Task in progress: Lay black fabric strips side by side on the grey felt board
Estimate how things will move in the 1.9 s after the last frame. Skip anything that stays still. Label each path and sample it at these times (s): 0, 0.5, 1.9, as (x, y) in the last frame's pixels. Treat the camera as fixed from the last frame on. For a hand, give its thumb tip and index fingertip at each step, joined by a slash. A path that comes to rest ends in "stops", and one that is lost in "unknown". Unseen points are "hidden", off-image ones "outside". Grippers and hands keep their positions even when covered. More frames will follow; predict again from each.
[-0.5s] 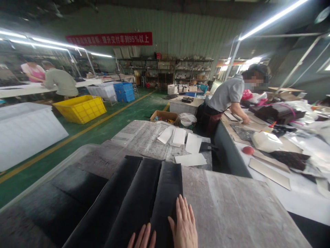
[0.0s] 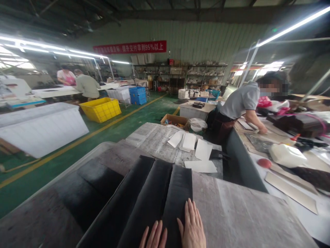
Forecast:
right hand: (177, 219)/(187, 202) (177, 218)/(186, 201) (182, 203)/(183, 191)

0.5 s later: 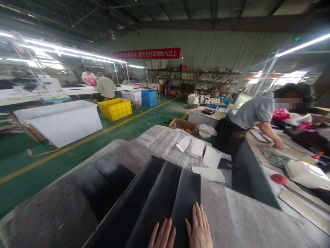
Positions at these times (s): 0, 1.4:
right hand: (185, 220)/(195, 205) (192, 205)/(193, 194)

